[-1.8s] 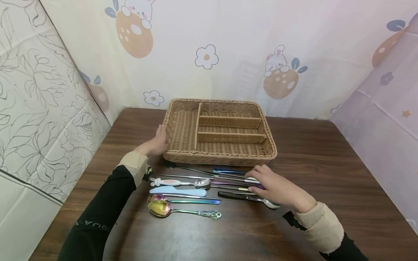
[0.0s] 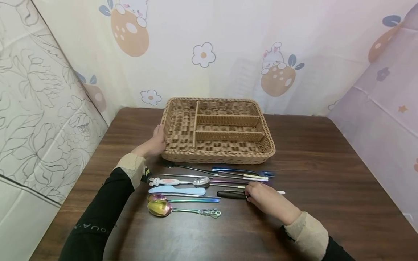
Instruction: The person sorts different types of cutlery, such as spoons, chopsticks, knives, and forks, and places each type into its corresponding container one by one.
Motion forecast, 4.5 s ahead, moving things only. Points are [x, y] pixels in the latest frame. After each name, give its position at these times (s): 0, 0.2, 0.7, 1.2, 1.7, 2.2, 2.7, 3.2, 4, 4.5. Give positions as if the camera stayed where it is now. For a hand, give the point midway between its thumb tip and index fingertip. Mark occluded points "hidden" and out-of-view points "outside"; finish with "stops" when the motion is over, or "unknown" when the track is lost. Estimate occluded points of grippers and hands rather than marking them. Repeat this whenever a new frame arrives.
black-handled steel spoon: [248, 196] [248, 197] [247, 194] [251, 184] [253, 170] [254, 151] [259, 136] [257, 122] [248, 107] [243, 103]
right hand: [255, 200] [255, 200] [256, 198] [261, 187] [265, 173] [268, 153] [268, 140] [265, 126] [258, 109] [251, 105]

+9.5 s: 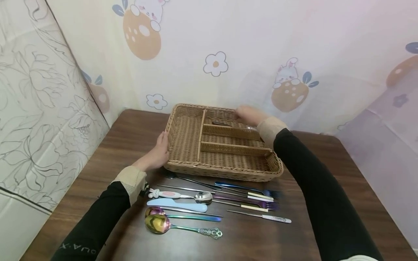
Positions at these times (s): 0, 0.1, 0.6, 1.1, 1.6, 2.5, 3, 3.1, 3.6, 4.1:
right hand: [243, 123] [243, 123] [246, 130] [249, 143] [249, 160] [253, 182] [254, 199] [254, 203] [256, 215] [260, 219]

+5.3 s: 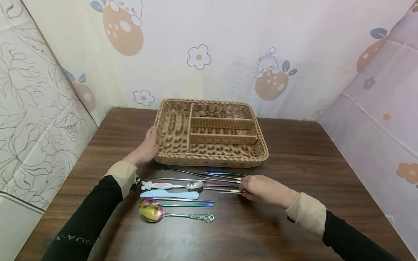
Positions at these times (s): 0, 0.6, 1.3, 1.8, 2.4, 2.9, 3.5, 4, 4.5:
metal chopstick with white handle: [246, 193] [248, 169] [244, 143] [239, 134] [234, 125] [228, 123] [225, 125] [224, 127] [222, 129]
right hand: [251, 195] [253, 170] [249, 144] [245, 134] [237, 126] [231, 122] [228, 126] [227, 127] [225, 131]

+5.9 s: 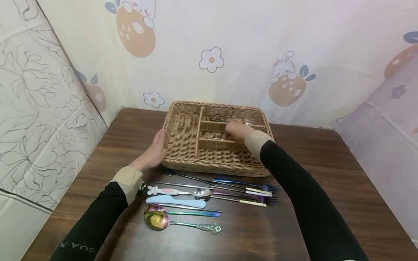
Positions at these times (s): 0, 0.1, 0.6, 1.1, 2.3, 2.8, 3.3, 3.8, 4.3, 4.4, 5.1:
metal chopstick with cream handle: [236, 200] [236, 200] [236, 200] [236, 200] [236, 200] [236, 199] [236, 200] [242, 201] [249, 192] [249, 190] [249, 166]
right hand: [236, 140] [235, 140] [244, 139] [245, 151] [253, 205] [252, 206] [252, 205] [261, 205] [268, 195] [268, 193] [267, 171]

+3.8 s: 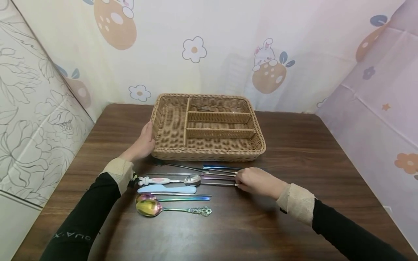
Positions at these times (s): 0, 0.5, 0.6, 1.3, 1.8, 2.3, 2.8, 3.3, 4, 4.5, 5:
metal chopstick with cream handle: [231, 185] [237, 176] [237, 174] [235, 152] [236, 137] [236, 124] [233, 120] [228, 123] [224, 125] [225, 128] hidden
right hand: [248, 187] [254, 177] [254, 174] [252, 154] [253, 138] [251, 126] [249, 121] [242, 122] [237, 122] stops

